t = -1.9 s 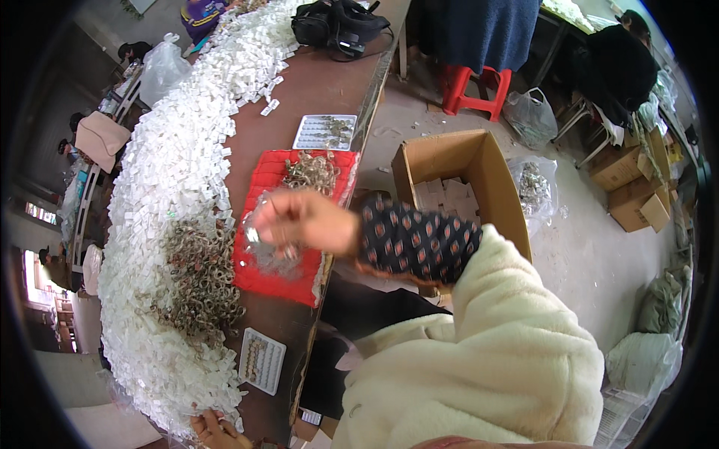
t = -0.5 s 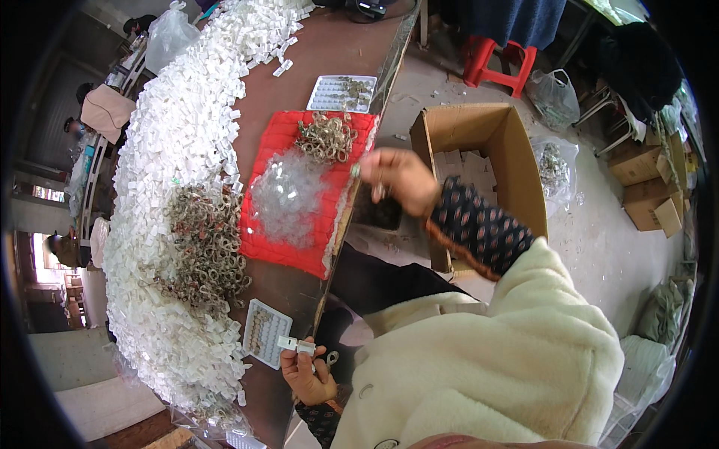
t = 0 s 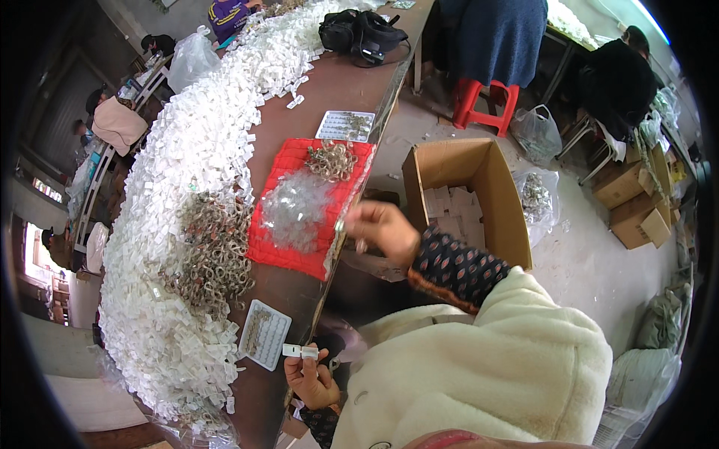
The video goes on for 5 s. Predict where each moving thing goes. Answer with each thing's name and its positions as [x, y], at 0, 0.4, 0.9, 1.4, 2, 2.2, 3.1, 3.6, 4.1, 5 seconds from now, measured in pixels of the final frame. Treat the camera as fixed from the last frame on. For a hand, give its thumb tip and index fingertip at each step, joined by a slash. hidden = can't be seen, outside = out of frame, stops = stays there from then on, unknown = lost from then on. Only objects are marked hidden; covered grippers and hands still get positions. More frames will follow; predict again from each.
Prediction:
white plastic battery case: [300, 351] [303, 345] [274, 351] [275, 375] [274, 376] [275, 377] [272, 369] [267, 374] [278, 379] [265, 379]
coiled wire string light: [357, 240] [403, 108] [307, 308] [298, 361] [301, 364] stops
left hand: [307, 358]/[297, 354] [307, 352]/[299, 347] [287, 356]/[272, 347] [291, 377]/[276, 378] [289, 377]/[278, 381] [288, 380]/[279, 385] [282, 379]/[282, 374] [273, 380]/[273, 374] [290, 384]/[283, 388] [277, 381]/[274, 374]
right hand: [348, 221]/[344, 218] [400, 90]/[395, 85] [295, 297]/[286, 293] [291, 369]/[279, 368] [291, 374]/[279, 370] [293, 371]/[283, 366] [295, 376]/[281, 372] [286, 376]/[275, 368] [296, 377]/[281, 376] [293, 388]/[270, 380]

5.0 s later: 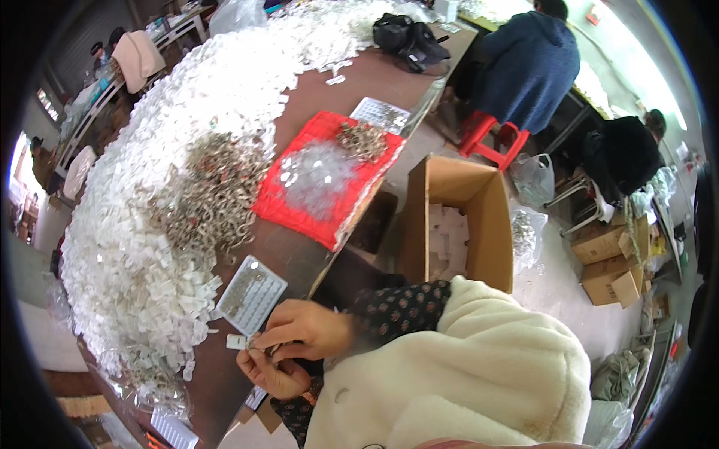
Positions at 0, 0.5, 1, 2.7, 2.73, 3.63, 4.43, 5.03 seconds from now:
white plastic battery case: [243, 342] [254, 333] [259, 331] [258, 329] [259, 329] [255, 335] [273, 338] [275, 345]
coiled wire string light: [292, 337] [288, 338] [290, 341] [291, 343] [292, 344] [285, 347] [307, 363] [304, 365]
left hand: [257, 348]/[254, 339] [258, 344]/[259, 336] [261, 343]/[262, 336] [269, 345]/[260, 337] [272, 345]/[260, 337] [259, 349]/[255, 343] [272, 353]/[273, 344] [262, 353]/[273, 332]
right hand: [280, 355]/[258, 341] [274, 266]/[264, 260] [274, 274]/[266, 271] [274, 334]/[253, 333] [275, 336]/[253, 334] [257, 324]/[248, 318] [267, 334]/[261, 331] [281, 345]/[268, 346]

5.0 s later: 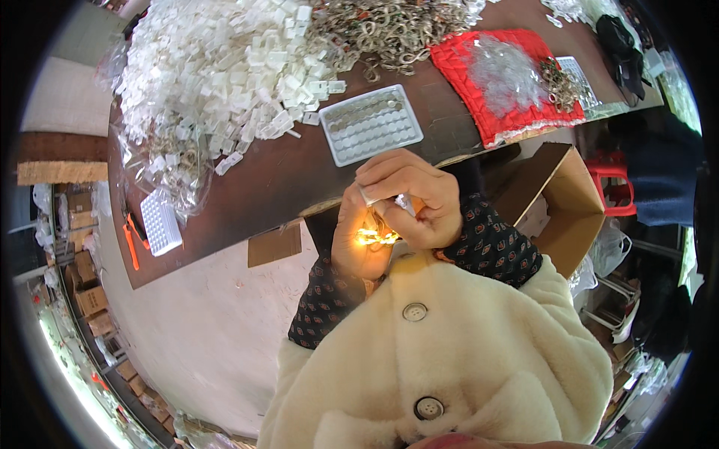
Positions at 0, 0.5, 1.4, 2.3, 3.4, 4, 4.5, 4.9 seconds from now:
white plastic battery case: [370, 195] [390, 186] [405, 181] [383, 183] [362, 173] [351, 200] hidden hidden
coiled wire string light: [377, 236] [401, 221] [414, 215] [388, 217] [384, 207] hidden hidden hidden
coiled wire string light: hidden hidden hidden hidden [426, 163] [393, 184] [396, 171] [393, 176]
left hand: [342, 194]/[371, 179] [366, 179]/[392, 180] [395, 181]/[402, 172] [365, 180]/[373, 169] [376, 166]/[377, 143] [370, 192]/[369, 169] [274, 138]/[267, 127] [266, 138]/[258, 134]
right hand: [381, 201]/[371, 193] [485, 131]/[486, 118] [482, 128]/[477, 123] [413, 134]/[407, 122] [444, 155]/[447, 151] [411, 182]/[401, 174] [408, 170]/[401, 162] [409, 175]/[401, 170]

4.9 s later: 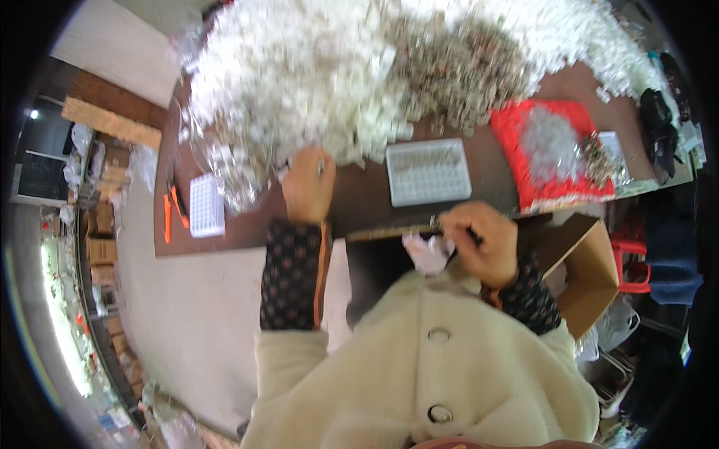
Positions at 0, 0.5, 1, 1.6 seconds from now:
white plastic battery case: hidden [398, 227] [399, 220] [380, 215]
left hand: [332, 160]/[326, 154] [418, 227]/[421, 216] [410, 221]/[414, 212] [390, 235]/[386, 215]
right hand: [453, 224]/[449, 219] [442, 225]/[436, 216] [431, 225]/[427, 215] [428, 216]/[422, 205]

